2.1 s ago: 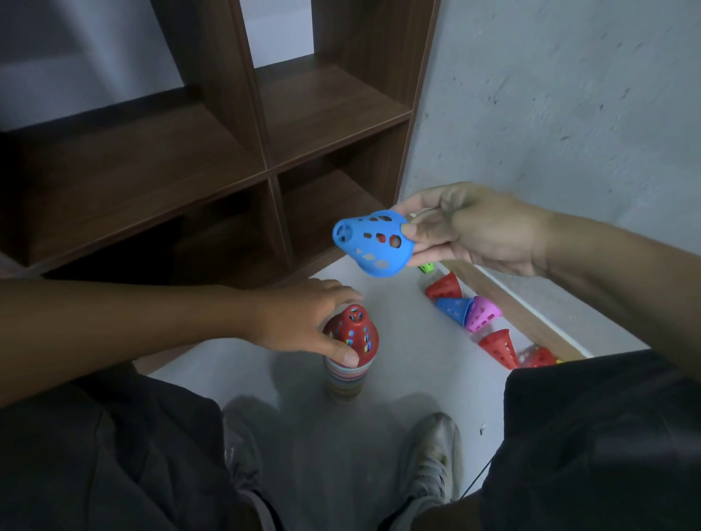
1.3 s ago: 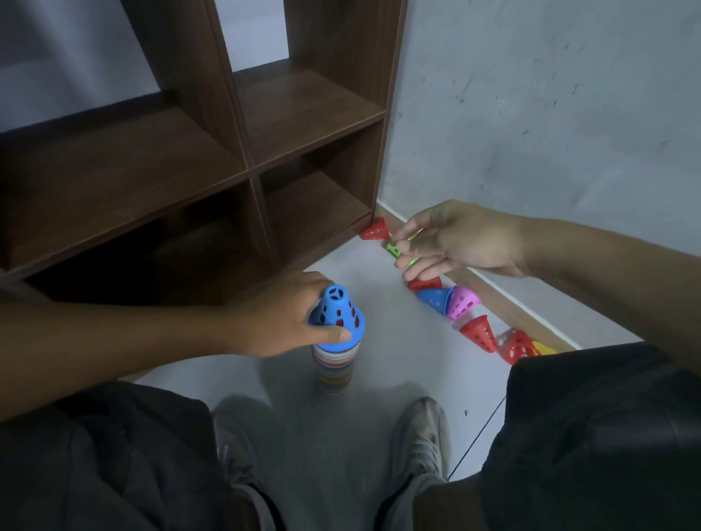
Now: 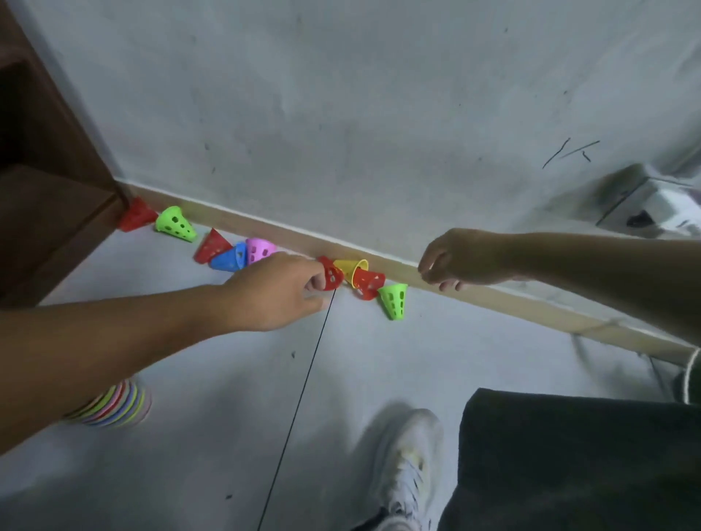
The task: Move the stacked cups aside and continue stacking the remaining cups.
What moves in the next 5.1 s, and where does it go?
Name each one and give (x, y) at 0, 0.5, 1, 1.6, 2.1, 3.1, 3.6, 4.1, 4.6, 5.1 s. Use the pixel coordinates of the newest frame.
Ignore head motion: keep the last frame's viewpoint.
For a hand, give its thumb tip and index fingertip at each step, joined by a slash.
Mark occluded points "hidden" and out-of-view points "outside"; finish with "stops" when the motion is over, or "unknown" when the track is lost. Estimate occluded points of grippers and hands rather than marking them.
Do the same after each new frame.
yellow perforated cup: (350, 270) (350, 270) (356, 271) (354, 281) (353, 267) (46, 105) outside outside outside outside
red perforated cup: (330, 275) (330, 275) (333, 285) (336, 297) (334, 276) outside outside outside outside outside
red perforated cup: (368, 282) (368, 282) (368, 282) (380, 293) (401, 262) (201, 71) outside outside outside outside
green perforated cup: (393, 300) (393, 300) (393, 300) (394, 321) (413, 296) (291, 145) (127, 190) (102, 189) (110, 195) (117, 190)
left hand: (326, 301)/(318, 292) (340, 275)/(339, 255) (358, 278)/(354, 255) (355, 295)/(350, 264) (353, 283)/(350, 252) outside/(49, 52) outside outside outside outside
right hand: (427, 277)/(422, 278) (389, 297)/(390, 266) (362, 287)/(374, 265) (378, 307)/(395, 284) (398, 279)/(419, 253) (218, 118)/(245, 34) outside/(61, 125) outside/(37, 126) outside/(44, 128) outside/(58, 119)

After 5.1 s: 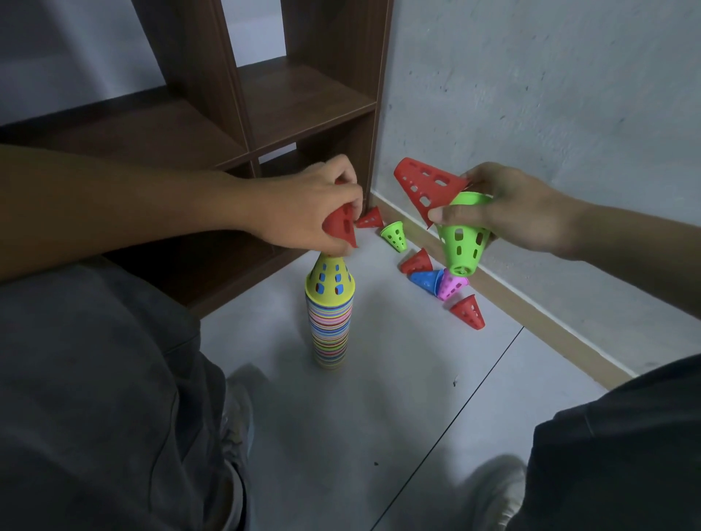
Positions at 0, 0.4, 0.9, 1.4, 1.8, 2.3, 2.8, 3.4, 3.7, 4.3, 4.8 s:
red perforated cup: (341, 226) (329, 279) (325, 276) (325, 276) hidden hidden hidden hidden hidden hidden hidden
red perforated cup: (427, 187) (414, 191) (371, 180) (326, 230) (323, 274) (322, 271) hidden hidden hidden hidden hidden
green perforated cup: (463, 233) (452, 239) (405, 245) (416, 229) (401, 219) (366, 211) (331, 276) stops
left hand: (353, 252)/(360, 216) (356, 271)/(363, 235) (361, 179)/(371, 178) (337, 229)/(342, 216) (353, 255)/(371, 205) (374, 213)/(357, 197) (343, 247)/(341, 229) (373, 226)/(372, 216) (402, 234)/(404, 226) (426, 267)/(438, 259) (425, 278)/(444, 271)
right hand: (432, 203)/(451, 182) (419, 213)/(433, 195) (375, 219)/(386, 189) (387, 205)/(398, 213) (394, 179)/(383, 203) (372, 169)/(366, 202) (384, 152)/(390, 173) (455, 215)/(445, 222) (480, 247)/(477, 252) (475, 301)/(475, 270) (459, 309)/(464, 267)

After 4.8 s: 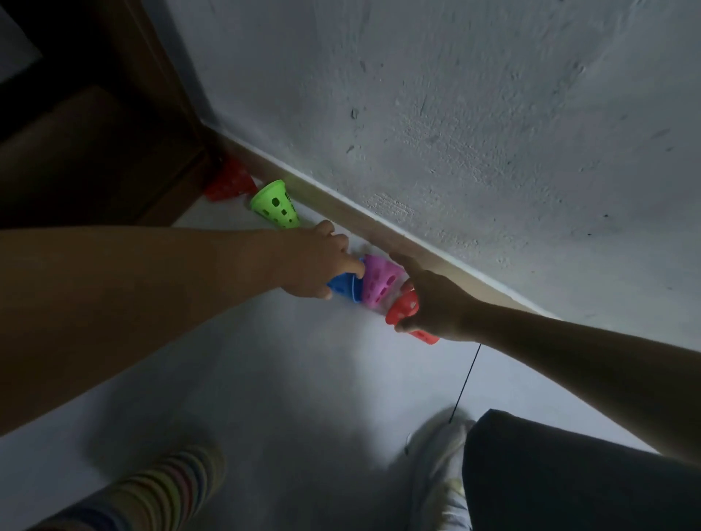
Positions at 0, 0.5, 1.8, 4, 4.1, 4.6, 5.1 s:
blue perforated cup: (347, 286) (315, 294) hidden hidden hidden hidden hidden
pink perforated cup: (380, 279) (369, 305) outside hidden hidden hidden hidden
red perforated cup: (410, 315) (405, 325) (256, 203) (185, 279) (186, 279) (167, 282) (57, 281)
left hand: (333, 290)/(363, 266) (317, 293)/(310, 278) unknown
right hand: (396, 332)/(395, 251) (387, 326)/(388, 305) (61, 286)/(39, 159) unknown

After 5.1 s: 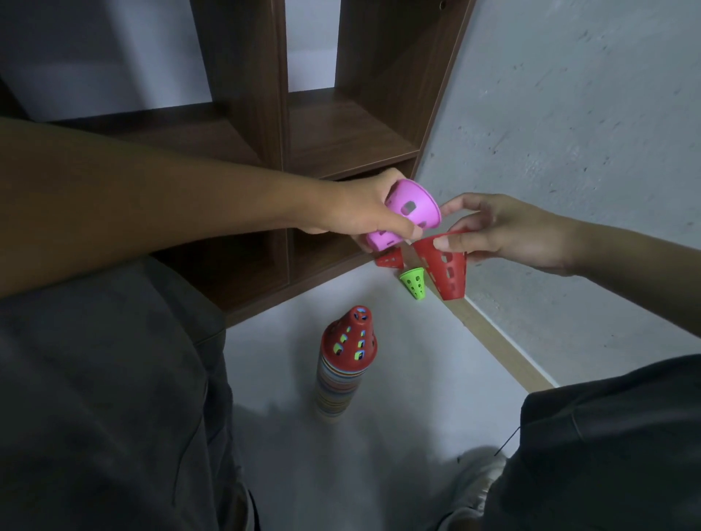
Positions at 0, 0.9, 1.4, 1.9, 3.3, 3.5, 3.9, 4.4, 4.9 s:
pink perforated cup: (405, 212) (363, 306) (350, 339) (350, 339) hidden hidden hidden hidden hidden
red perforated cup: (445, 264) (459, 274) (452, 293) (403, 298) (349, 337) stops
left hand: (419, 236)/(414, 195) (366, 311)/(367, 291) (334, 317)/(354, 295) (312, 279)/(323, 261) (349, 255)/(354, 247) (364, 263)/(372, 250) (388, 264)/(400, 244) unknown
right hand: (438, 243)/(430, 222) (446, 266)/(439, 192) (430, 297)/(414, 203) (370, 325)/(345, 212) (429, 269)/(424, 257) (432, 279)/(430, 263) (425, 288)/(420, 256) (418, 287)/(415, 254) (421, 286)/(420, 275)

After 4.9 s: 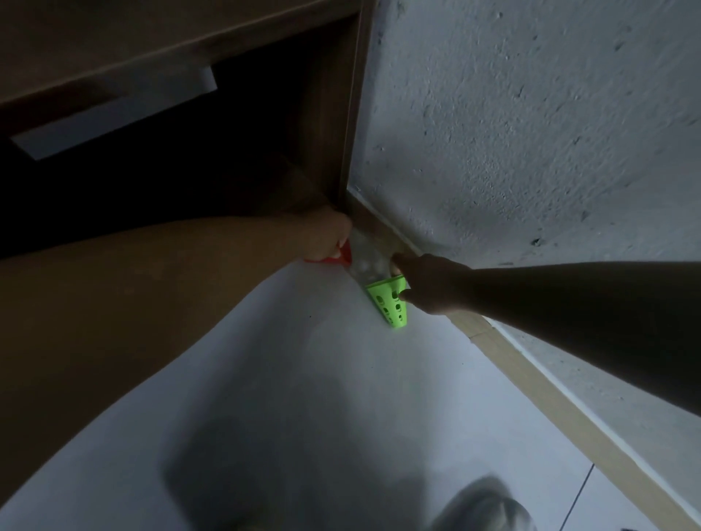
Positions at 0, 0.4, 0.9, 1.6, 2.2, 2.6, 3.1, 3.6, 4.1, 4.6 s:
red perforated cup: (337, 255) (326, 263) (234, 323) hidden hidden hidden hidden hidden hidden hidden
green perforated cup: (390, 300) (383, 300) (379, 329) hidden hidden hidden hidden outside hidden hidden
left hand: (337, 254)/(336, 248) (341, 241)/(337, 238) (266, 255)/(250, 258) unknown
right hand: (397, 295)/(394, 269) (387, 284)/(396, 283) (382, 314)/(400, 313) unknown

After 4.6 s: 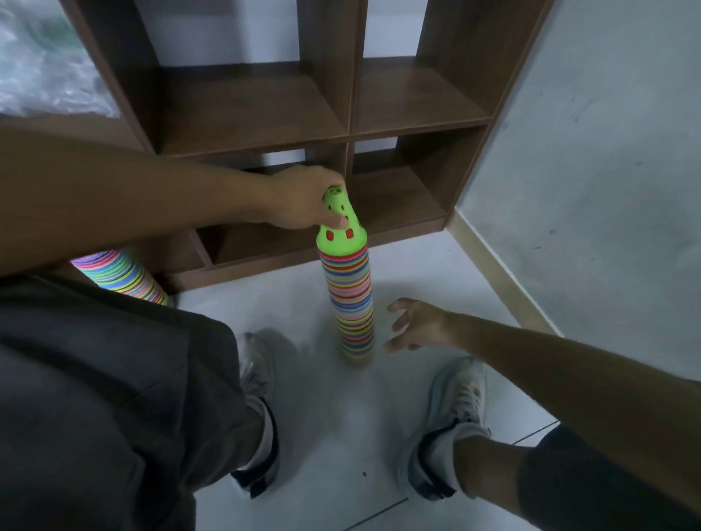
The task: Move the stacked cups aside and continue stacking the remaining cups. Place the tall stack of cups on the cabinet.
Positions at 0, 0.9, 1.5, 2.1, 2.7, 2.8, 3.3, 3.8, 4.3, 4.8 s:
green perforated cup: (340, 222) (310, 203) (276, 13) outside hidden hidden outside outside outside outside
tall stack of multicolored cups: (349, 289) (327, 279) (296, 175) (115, 50) outside outside outside outside outside outside
shorter stack of multicolored cups: (121, 276) (121, 276) (121, 276) (121, 276) (121, 276) (121, 276) (121, 276) (121, 276) (111, 281) (109, 286)
left hand: (350, 222)/(347, 204) (323, 202)/(317, 195) (296, 30)/(271, 12) outside unknown
right hand: (386, 351)/(388, 314) (354, 368)/(357, 363) (316, 283)/(313, 282) (193, 240)/(184, 227) outside outside (21, 145)/(24, 165) (41, 200)/(42, 208) (142, 231)/(140, 251) (163, 266)/(173, 290)

